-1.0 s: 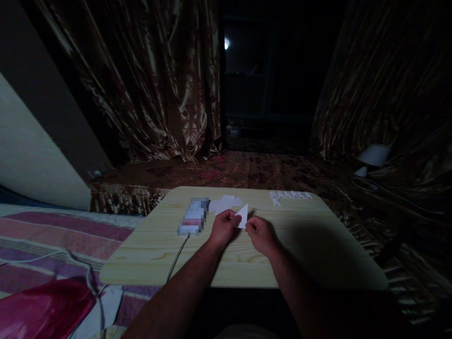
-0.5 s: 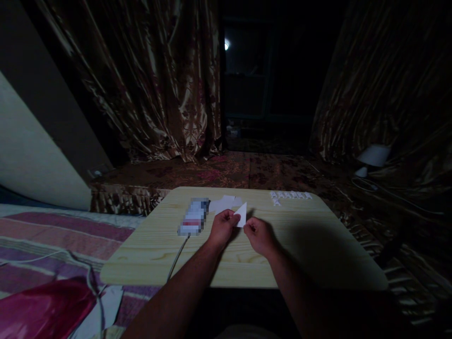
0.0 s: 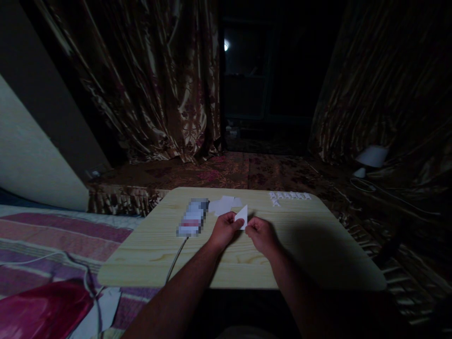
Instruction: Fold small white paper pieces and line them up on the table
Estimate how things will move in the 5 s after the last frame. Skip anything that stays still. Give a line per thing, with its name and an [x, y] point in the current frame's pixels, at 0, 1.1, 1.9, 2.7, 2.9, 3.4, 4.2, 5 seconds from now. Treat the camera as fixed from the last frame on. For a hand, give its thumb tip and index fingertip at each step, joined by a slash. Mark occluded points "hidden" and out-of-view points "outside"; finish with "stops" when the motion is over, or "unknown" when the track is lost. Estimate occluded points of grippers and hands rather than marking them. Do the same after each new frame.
small white folded paper: [242, 217] [245, 221] [248, 229] stops
left hand: [244, 220]/[238, 224] [247, 229]/[243, 230] [248, 238]/[246, 238] [246, 224]/[242, 228] stops
right hand: [248, 228]/[248, 231] [250, 225]/[249, 228] [256, 218]/[256, 220] [251, 223]/[254, 224] [251, 223]/[253, 224] [249, 224]/[244, 218] stops

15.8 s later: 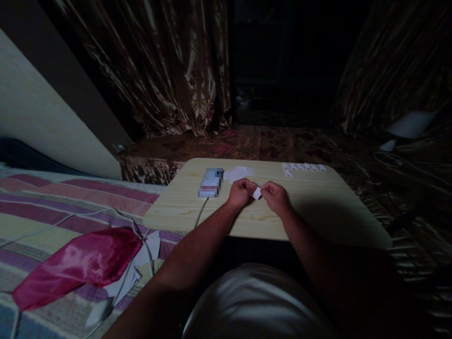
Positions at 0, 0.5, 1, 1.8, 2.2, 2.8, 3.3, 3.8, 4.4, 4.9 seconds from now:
left hand: [257, 187]/[254, 188] [257, 187]/[254, 189] [258, 185]/[252, 189] [258, 187]/[253, 188] [258, 186]/[253, 186] [261, 190]/[259, 190] [262, 194]/[259, 195] [262, 195]/[258, 196] stops

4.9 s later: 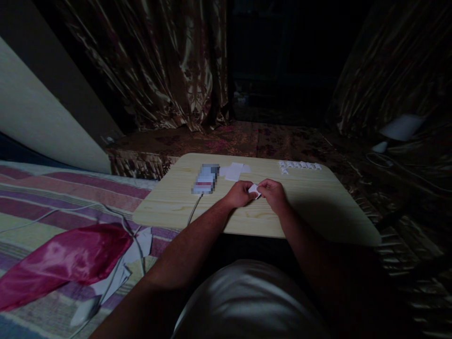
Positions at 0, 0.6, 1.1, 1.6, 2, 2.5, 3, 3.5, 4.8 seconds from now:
left hand: [259, 195]/[255, 196] [260, 196]/[256, 197] [260, 197]/[256, 198] [259, 197]/[256, 197] [258, 192]/[255, 192] [255, 187]/[253, 188] [255, 188]/[253, 189] [254, 188]/[252, 190] [255, 188]/[255, 182]

